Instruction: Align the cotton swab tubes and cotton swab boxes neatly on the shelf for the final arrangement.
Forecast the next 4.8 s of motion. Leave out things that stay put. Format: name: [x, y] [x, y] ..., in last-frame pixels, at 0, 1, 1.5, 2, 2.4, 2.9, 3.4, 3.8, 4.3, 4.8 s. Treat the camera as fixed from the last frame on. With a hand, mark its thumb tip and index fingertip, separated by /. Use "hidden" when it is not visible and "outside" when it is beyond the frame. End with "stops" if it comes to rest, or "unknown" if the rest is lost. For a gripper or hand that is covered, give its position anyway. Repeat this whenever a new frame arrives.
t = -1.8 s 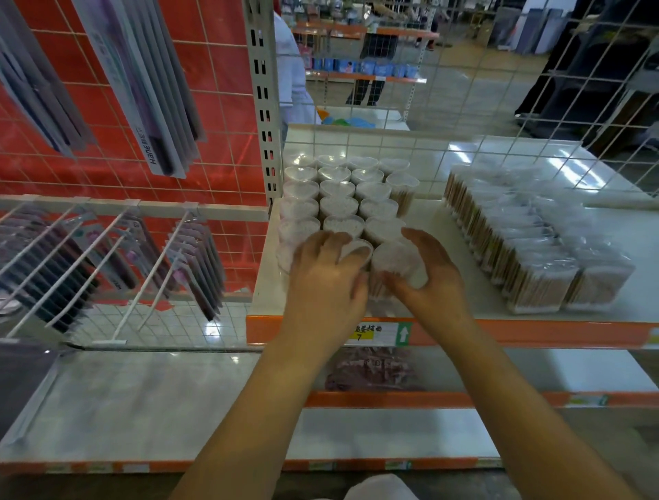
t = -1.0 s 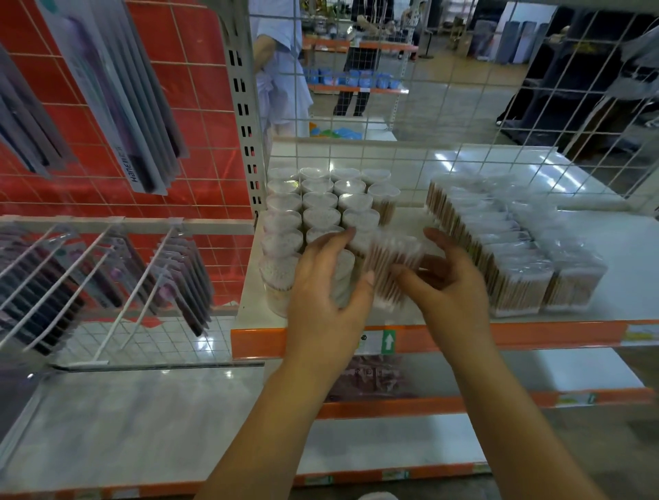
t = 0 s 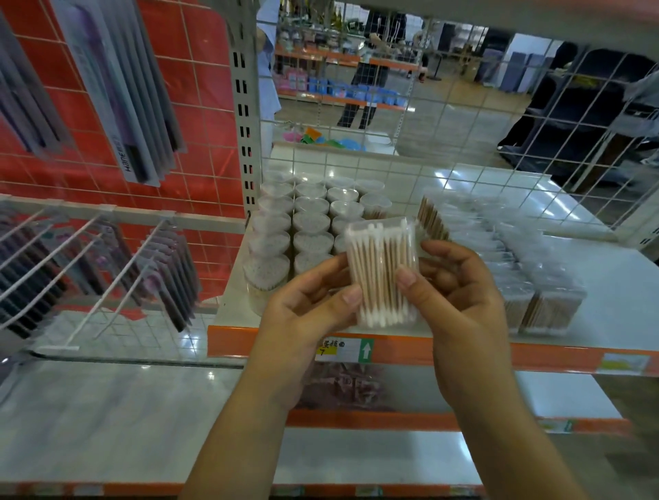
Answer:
clear cotton swab tube: [383, 273] [384, 273] [388, 267] [380, 264] [376, 260] [356, 291] [351, 287] stops
left hand: [359, 293]/[365, 254] [412, 287]/[386, 254] [411, 309]/[382, 234] [402, 312]/[367, 230] [305, 266]/[300, 227] [263, 288]/[268, 270] [262, 284]/[265, 272] [295, 253]/[293, 241] [348, 198]/[345, 184] [329, 200]/[328, 195]
right hand: [406, 281]/[416, 246] [423, 263]/[412, 233] [402, 255]/[396, 220] [401, 250]/[390, 215] [378, 260]/[403, 218] [351, 298]/[369, 259] [348, 292]/[364, 252] [355, 262]/[363, 235] [381, 201]/[378, 176] [381, 208]/[375, 197]

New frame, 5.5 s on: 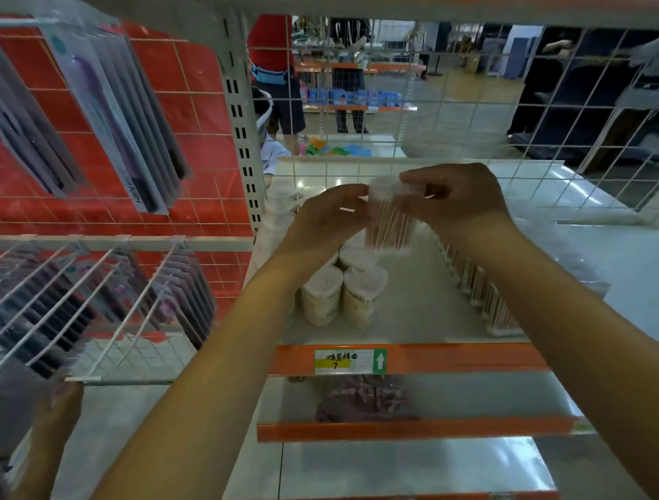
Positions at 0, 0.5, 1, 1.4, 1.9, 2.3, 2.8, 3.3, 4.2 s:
clear cotton swab tube: [391, 214] [406, 320] [376, 345] [392, 344] [412, 348] [390, 315] [381, 284] [379, 283] [396, 235]
left hand: [377, 211]/[377, 193] [377, 294]/[390, 270] [346, 310]/[362, 286] [357, 338]/[364, 297] [390, 346]/[391, 297] [379, 320]/[373, 266] [398, 328]/[357, 248] [406, 328]/[363, 244] [396, 309]/[392, 293]
right hand: [394, 192]/[397, 168] [411, 274]/[420, 232] [390, 363]/[400, 302] [418, 362]/[414, 309] [445, 350]/[424, 313] [417, 343]/[396, 297] [397, 306]/[388, 275] [396, 314]/[418, 226] [386, 247]/[403, 218]

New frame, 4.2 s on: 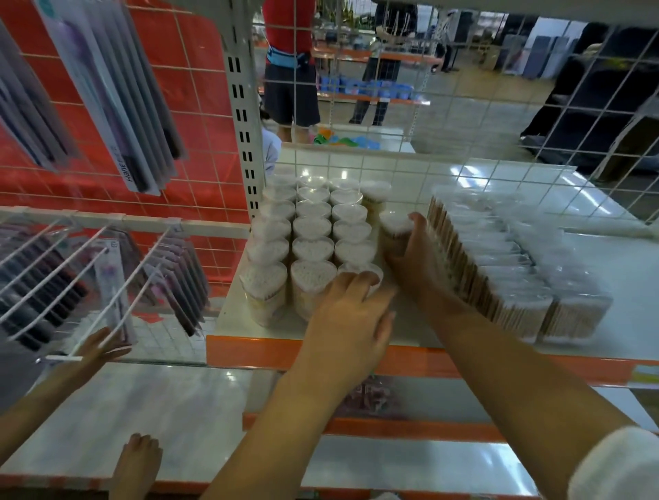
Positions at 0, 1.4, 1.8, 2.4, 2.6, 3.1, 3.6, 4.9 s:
clear cotton swab tube: [395, 233] [375, 214] stops
left hand: [388, 311]/[386, 293] [378, 321]/[383, 302] [379, 323]/[383, 305] [260, 298]/[260, 274] [265, 295]/[261, 275] [268, 294]/[263, 275] [267, 288]/[262, 265] [319, 264]/[323, 246]
right hand: [384, 244]/[404, 215] [362, 224]/[385, 193] [367, 222]/[398, 189] [340, 313]/[373, 266] [351, 309]/[371, 270] [355, 300]/[367, 271] [339, 296]/[356, 263] [343, 282]/[330, 263]

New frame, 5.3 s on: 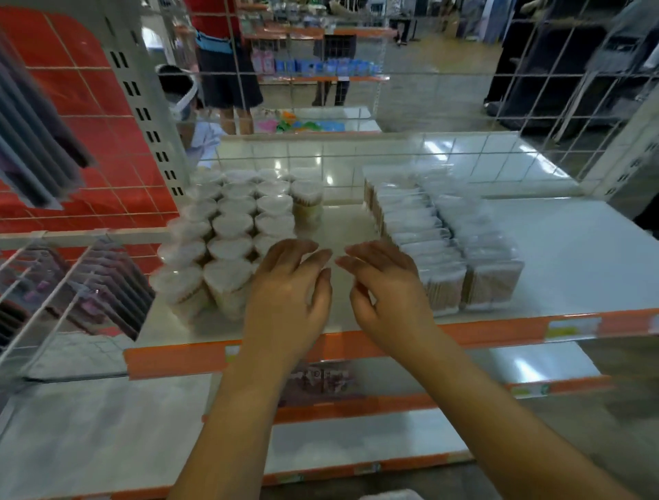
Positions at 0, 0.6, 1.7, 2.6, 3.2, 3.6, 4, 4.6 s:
flat green-label cotton swab pack: [441, 288] [441, 288] [433, 295] [491, 293] [508, 286] [505, 283] [504, 290] [467, 291]
left hand: [321, 266]/[322, 251] [424, 279]/[411, 260] [427, 305]/[388, 264] [491, 317]/[462, 279] [510, 304]/[485, 270] [503, 310]/[477, 273] [499, 307]/[470, 270] [458, 305]/[449, 273]
right hand: [358, 280]/[341, 259] [467, 273]/[446, 263] [508, 294]/[483, 286] [507, 312]/[516, 266] [530, 287]/[497, 273] [513, 289]/[503, 276] [535, 289]/[499, 276] [503, 288]/[500, 272]

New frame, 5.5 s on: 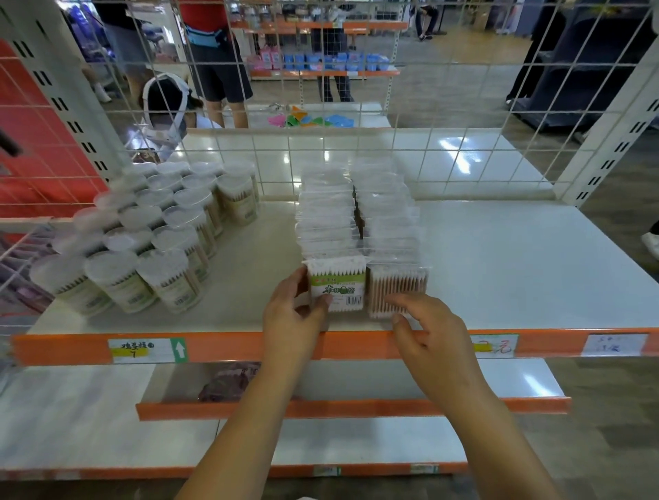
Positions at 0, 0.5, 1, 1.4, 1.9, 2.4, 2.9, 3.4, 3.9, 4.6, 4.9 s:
flat green-label cotton swab pack: [397, 289] [397, 289] [397, 289] [414, 300] [415, 305] [446, 299] [452, 307] [442, 301] [486, 298] [399, 291] [403, 295]
left hand: [326, 295]/[311, 264] [323, 294]/[309, 263] [318, 286]/[301, 251] [385, 322]/[378, 296] [369, 311]/[360, 274] [395, 301]/[387, 276] [418, 313]/[415, 286] [434, 314]/[414, 286] [468, 332]/[458, 293] [318, 296]/[306, 271] [334, 304]/[303, 272]
right hand: [396, 313]/[381, 293] [392, 314]/[381, 293] [421, 303]/[415, 281] [403, 294]/[422, 254] [404, 292]/[434, 252] [445, 282]/[485, 247] [449, 293]/[468, 272] [445, 307]/[434, 289] [441, 321]/[466, 283] [408, 294]/[413, 265] [410, 300]/[416, 282]

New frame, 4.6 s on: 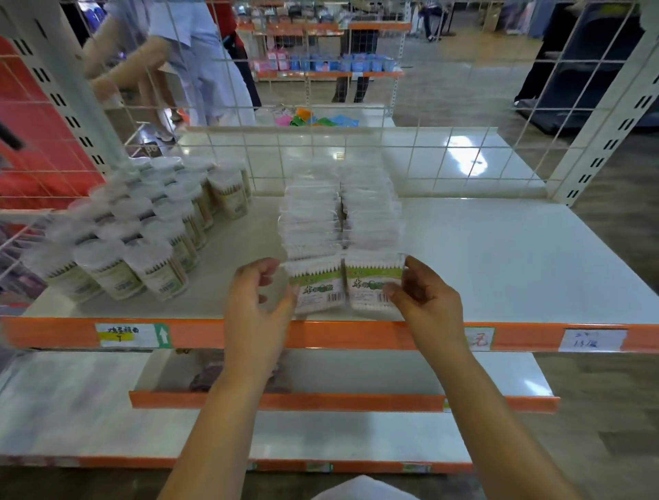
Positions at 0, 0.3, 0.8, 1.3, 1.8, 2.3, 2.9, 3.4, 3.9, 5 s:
left hand: [295, 285]/[282, 260] [313, 294]/[284, 263] [302, 287]/[298, 264] [325, 283]/[279, 226] [325, 260]/[299, 222] [311, 201]/[314, 212] [310, 168]/[303, 185] [299, 159]/[290, 175] [306, 161]/[318, 178] [303, 227]/[310, 204]
right hand: [385, 285]/[392, 257] [387, 292]/[394, 274] [385, 284]/[388, 258] [365, 289]/[385, 238] [366, 265]/[381, 236] [371, 206]/[370, 217] [363, 167]/[375, 189] [372, 163]/[382, 179] [363, 162]/[364, 179] [367, 217]/[364, 205]

